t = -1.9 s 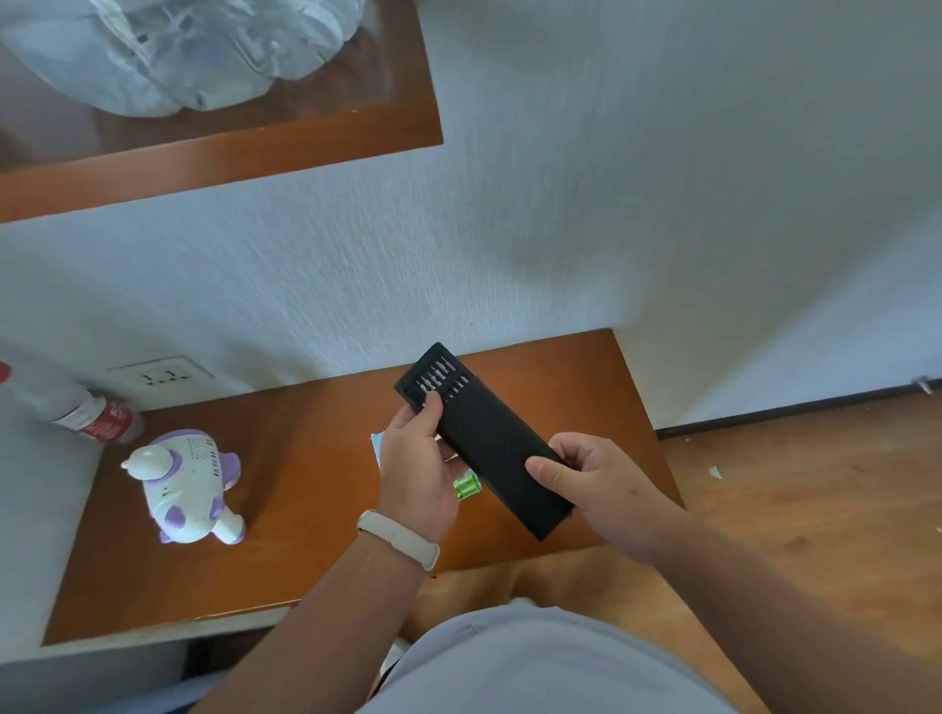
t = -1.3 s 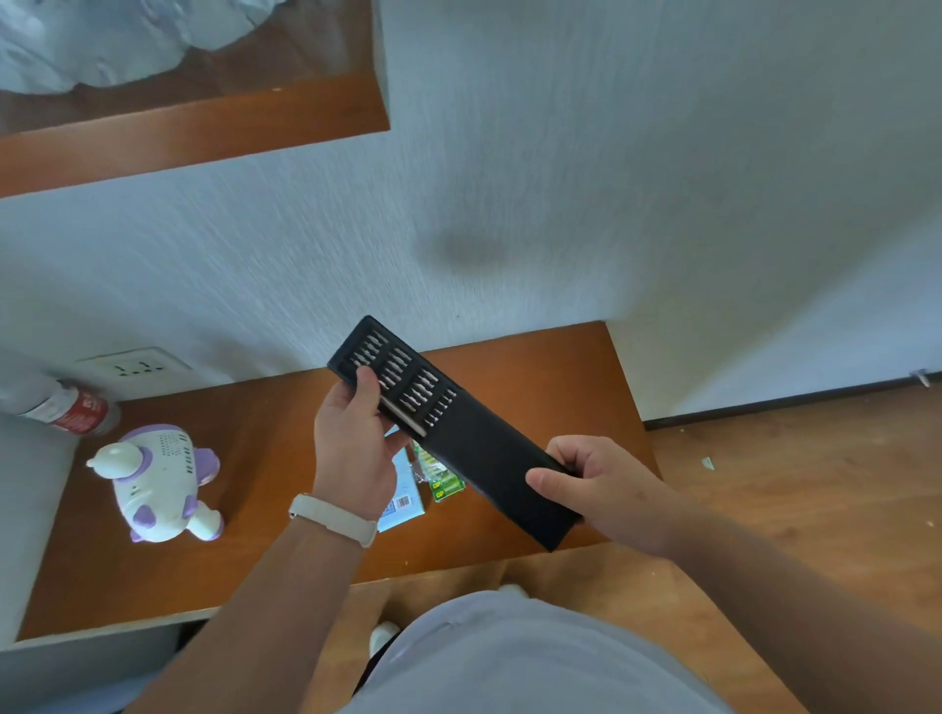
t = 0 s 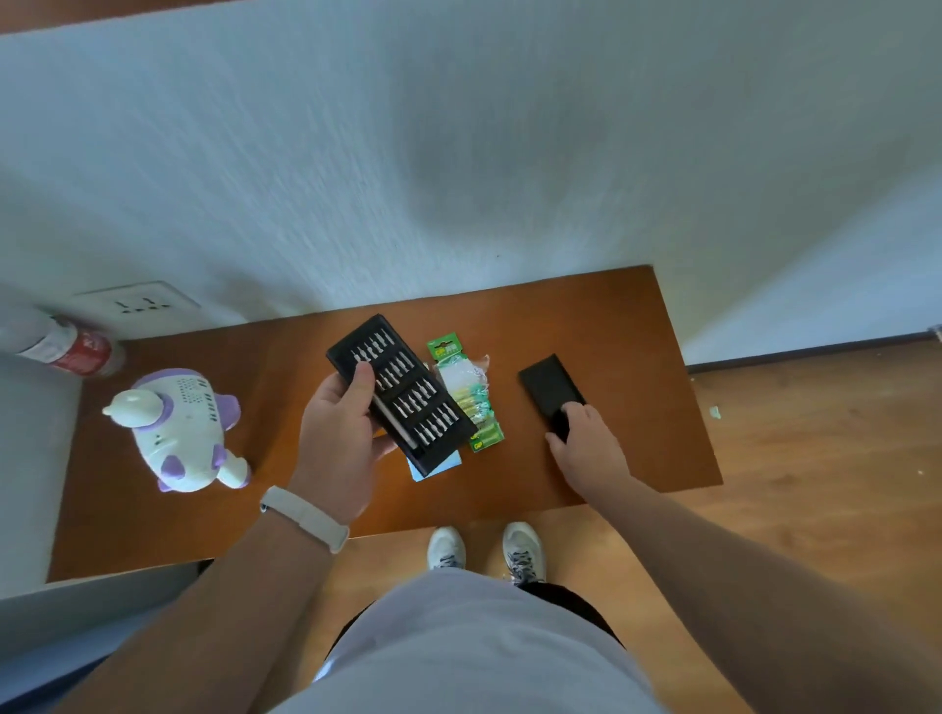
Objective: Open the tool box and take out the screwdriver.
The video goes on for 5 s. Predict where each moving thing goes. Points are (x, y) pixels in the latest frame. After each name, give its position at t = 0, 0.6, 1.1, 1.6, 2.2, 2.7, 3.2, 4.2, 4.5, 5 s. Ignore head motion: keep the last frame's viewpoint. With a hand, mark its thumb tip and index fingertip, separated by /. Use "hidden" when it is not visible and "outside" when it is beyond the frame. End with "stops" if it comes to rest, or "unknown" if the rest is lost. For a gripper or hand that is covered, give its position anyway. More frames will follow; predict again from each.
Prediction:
black screwdriver bit tray: (402, 395) (371, 406) (309, 423) (309, 437) (323, 450) (349, 448) (350, 417) (349, 408) (354, 409) (361, 374)
black tool box lid: (556, 397) (556, 446) stops
silver screwdriver handle: (389, 417) (351, 420) (288, 433) (288, 445) (302, 455) (327, 452) (328, 420) (324, 410) (329, 411) (339, 379)
small metal screwdriver bit: hidden hidden hidden hidden hidden hidden hidden hidden (343, 380) (360, 341)
left hand: (366, 366)/(380, 363) (337, 390)/(357, 371) (282, 394)/(304, 362) (281, 412)/(298, 372) (299, 421)/(320, 389) (321, 418)/(345, 392) (321, 389)/(348, 363) (321, 379)/(348, 358) (326, 380)/(351, 357) (333, 348)/(360, 324)
right hand: (550, 430)/(560, 414) (420, 403)/(418, 376) (307, 417)/(299, 385) (306, 430)/(288, 404) (313, 434)/(310, 427) (335, 429)/(352, 426) (341, 402)/(358, 403) (345, 389)/(354, 385) (348, 384)/(350, 374) (370, 342)/(374, 342)

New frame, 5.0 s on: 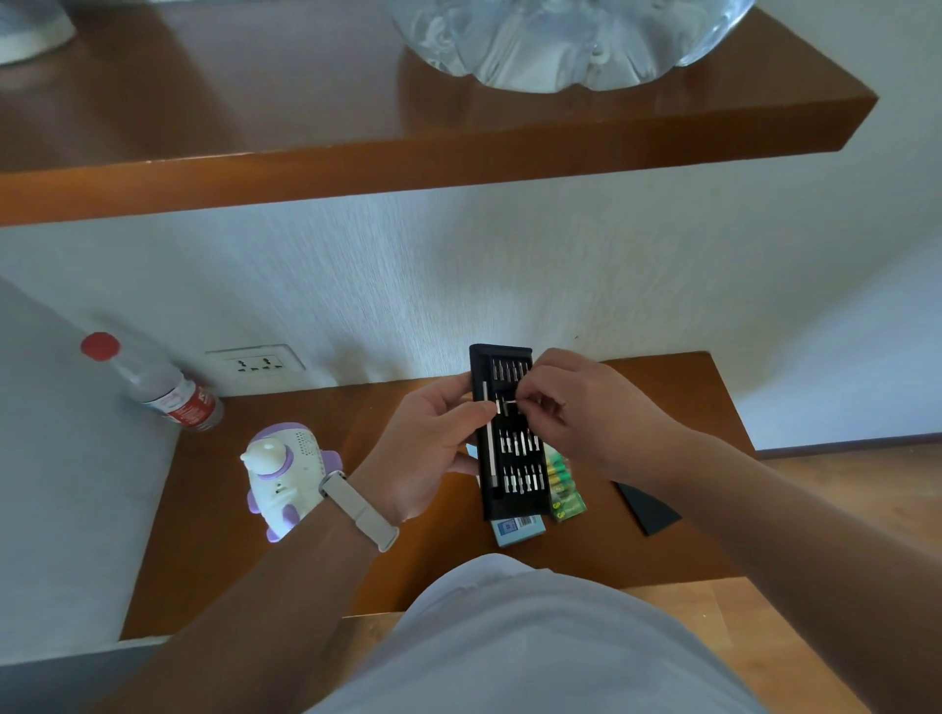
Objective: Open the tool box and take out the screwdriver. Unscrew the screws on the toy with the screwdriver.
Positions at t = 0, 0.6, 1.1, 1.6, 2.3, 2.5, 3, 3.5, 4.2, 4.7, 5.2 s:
black screwdriver bit tray: (511, 431) (488, 414) (456, 433) (468, 437) (511, 414) (521, 410) (510, 420) (432, 451) (405, 480) stops
silver screwdriver handle: (490, 434) (465, 425) (438, 441) (451, 447) (490, 445) (499, 439) (489, 443) (370, 437) (282, 466) (322, 456) (407, 435)
left hand: (489, 406)/(510, 387) (464, 397)/(449, 349) (435, 409)/(415, 361) (448, 417)/(442, 390) (493, 407)/(479, 386) (502, 410)/(491, 383) (491, 412)/(480, 403) (364, 410)/(369, 404) (280, 442)/(291, 434) (320, 433)/(329, 425) (409, 409)/(416, 397)
right hand: (521, 402)/(521, 403) (536, 398)/(517, 391) (497, 422)/(494, 423) (488, 413)/(475, 419) (512, 393)/(508, 401) (521, 389)/(517, 397) (509, 399)/(507, 407) (443, 432)/(442, 443) (416, 467)/(426, 475) (463, 460)/(439, 449) (490, 393)/(473, 384)

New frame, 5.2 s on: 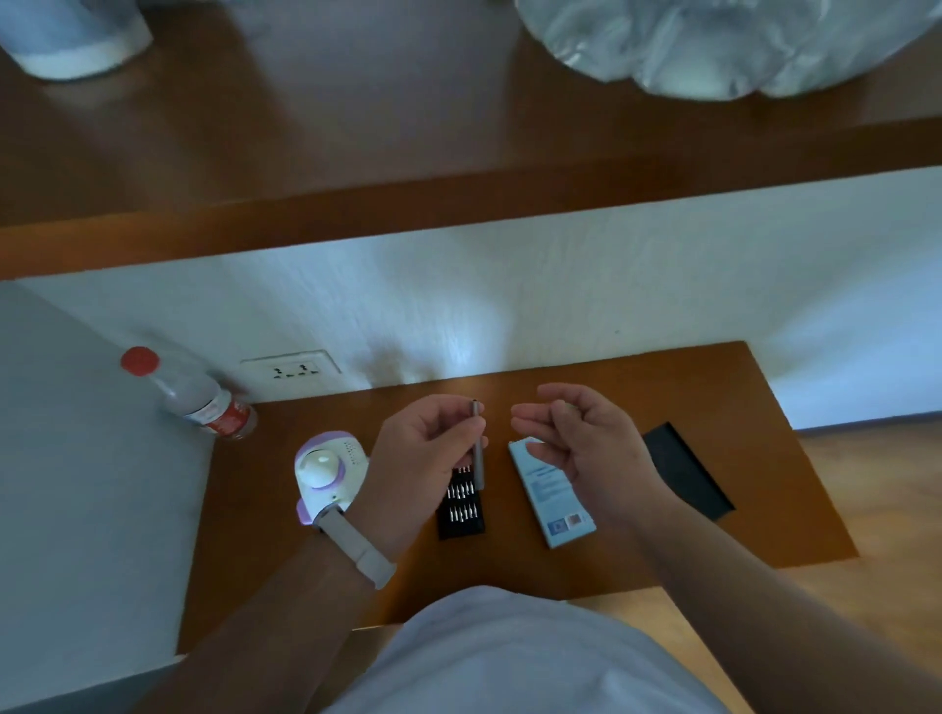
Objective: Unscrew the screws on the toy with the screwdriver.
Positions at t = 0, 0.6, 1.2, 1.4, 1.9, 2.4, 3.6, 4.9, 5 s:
silver screwdriver handle: (478, 448) (590, 407) (644, 403) (636, 407) (594, 423) (537, 470) (339, 499) (368, 481) (364, 478)
small metal screwdriver bit: hidden (630, 398) (684, 393) (678, 398) (627, 416) (568, 417) (312, 480) (355, 452) (349, 448)
white and purple toy: (331, 476) (331, 476) (331, 476) (331, 476) (331, 476) (331, 476) (331, 476) (331, 495) (320, 492)
left hand: (477, 420)/(485, 409) (583, 405)/(602, 405) (640, 400)/(656, 398) (633, 404)/(648, 404) (589, 419)/(601, 426) (548, 429)/(562, 439) (298, 468)/(307, 468) (335, 492)/(333, 476) (321, 490)/(324, 470)
right hand: (555, 400)/(536, 391) (622, 400)/(615, 395) (686, 394)/(664, 402) (677, 402)/(658, 412) (616, 413)/(618, 419) (588, 423)/(548, 406) (345, 512)/(336, 523) (370, 505)/(366, 510) (371, 502)/(360, 506)

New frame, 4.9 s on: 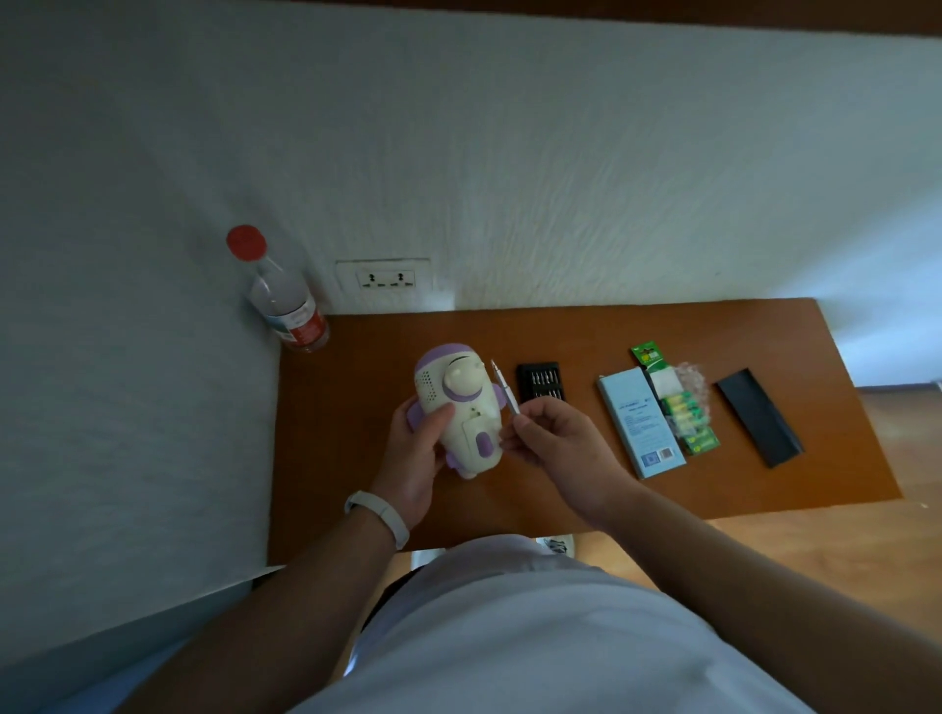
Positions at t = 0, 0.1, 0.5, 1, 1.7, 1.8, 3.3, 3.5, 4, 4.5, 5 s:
silver screwdriver handle: (511, 397) (518, 393) (596, 400) (746, 357) (879, 364) (874, 365) (890, 324) (871, 317) (846, 303) (821, 293) (827, 288)
small metal screwdriver bit: (496, 367) (502, 361) (526, 389) (672, 358) (809, 362) (807, 363) (846, 332) (822, 326) (797, 311) (775, 301) (780, 293)
white and purple toy: (458, 411) (455, 406) (472, 378) (622, 352) (748, 355) (752, 355) (818, 319) (803, 314) (771, 297) (763, 284) (746, 280)
tiny screw: hidden hidden (498, 386) (625, 357) (730, 358) (733, 360) (836, 333) (813, 328) (788, 312) (765, 302) (771, 294)
left hand: (461, 408)/(438, 394) (458, 404)/(433, 386) (474, 382)/(430, 346) (622, 360)/(530, 321) (735, 357)/(635, 323) (737, 357)/(639, 323) (797, 322)/(693, 282) (780, 318)/(679, 278) (750, 302)/(660, 266) (748, 297)/(650, 262) (732, 293)/(639, 259)
right hand: (516, 421)/(507, 427) (527, 417)/(514, 422) (598, 405)/(593, 403) (762, 368)/(736, 359) (868, 371)/(881, 372) (865, 374)/(874, 370) (916, 321)/(881, 344) (878, 320)/(853, 333) (861, 298)/(835, 324) (832, 284)/(817, 310) (823, 282)/(837, 312)

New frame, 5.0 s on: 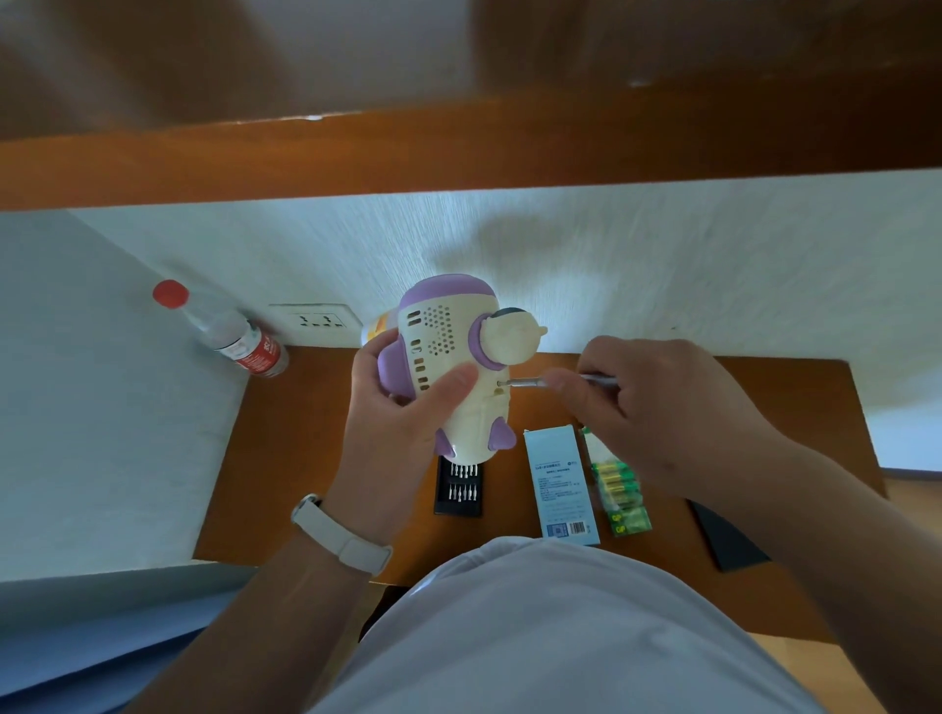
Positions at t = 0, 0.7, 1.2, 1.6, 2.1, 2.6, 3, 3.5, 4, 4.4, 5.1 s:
silver screwdriver handle: (573, 381) (574, 381) (570, 384) (556, 401) (485, 419) (425, 450) (417, 457) (409, 459) (415, 478) stops
small metal screwdriver bit: (512, 383) (517, 384) (513, 388) (489, 396) (461, 397) (420, 425) (410, 435) (402, 437) hidden hidden hidden
white and purple toy: (453, 368) (457, 371) (453, 375) (434, 384) (341, 418) (257, 442) (204, 459) (212, 467) (206, 462) (184, 470) (227, 486)
tiny screw: (500, 383) (504, 386) (500, 389) (479, 397) (372, 422) (277, 445) (221, 462) (226, 476) (210, 485) (194, 502) (261, 505)
left hand: (470, 376)/(416, 330) (474, 379)/(420, 335) (470, 383)/(417, 341) (450, 392)/(401, 349) (336, 417)/(306, 383) (247, 436)/(234, 413) (196, 459)/(197, 429) (201, 473)/(207, 435) (192, 478)/(192, 422) (197, 490)/(157, 431) (247, 502)/(197, 445)
right hand: (551, 376)/(600, 408) (559, 386)/(575, 393) (554, 389)/(575, 397) (550, 402)/(562, 423) (492, 437)/(486, 460) (417, 468)/(426, 482) (411, 470)/(423, 485) (403, 468)/(416, 485) (280, 477)/(261, 492) (235, 484)/(227, 494) (281, 493)/(277, 489)

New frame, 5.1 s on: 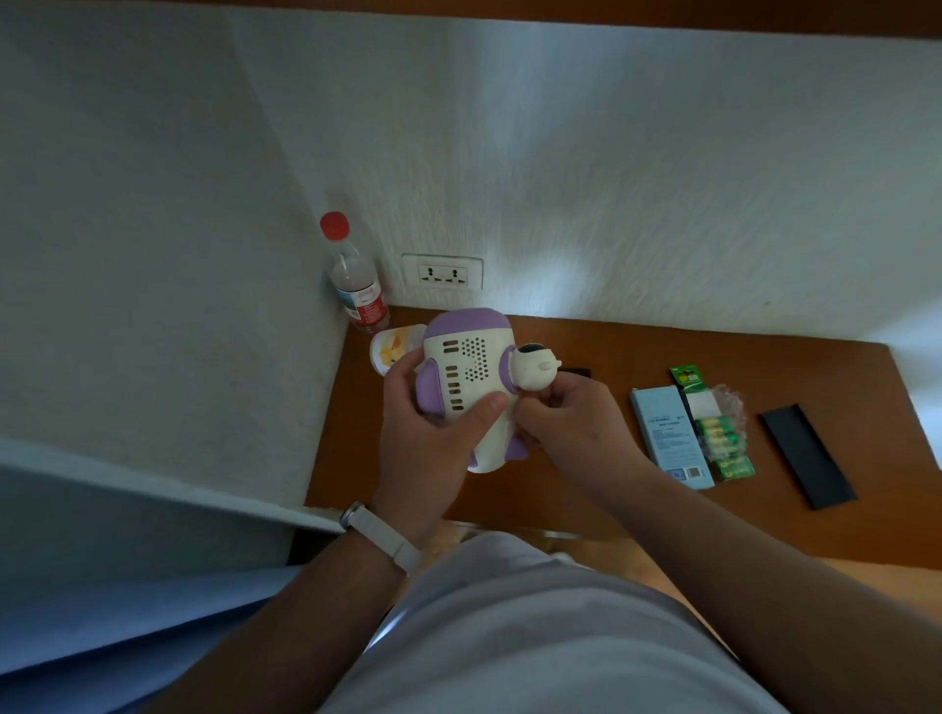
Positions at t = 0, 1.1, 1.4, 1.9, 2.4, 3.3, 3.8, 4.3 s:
white and purple toy: (471, 387) (514, 389) (531, 395) (595, 367) (746, 324) (885, 312) (891, 303) (839, 306)
tiny screw: (518, 400) hidden hidden hidden hidden (813, 449) stops
left hand: (499, 399)/(434, 350) (528, 388)/(476, 355) (546, 395)/(495, 362) (616, 367)/(556, 337) (776, 334)/(697, 285) (924, 341)/(829, 277) outside/(817, 279) (887, 334)/(761, 283)
right hand: (512, 399)/(509, 395) (623, 447)/(627, 450) (630, 438)/(628, 444) (699, 422)/(691, 427) (775, 378)/(754, 346) (939, 346)/(854, 325) unknown

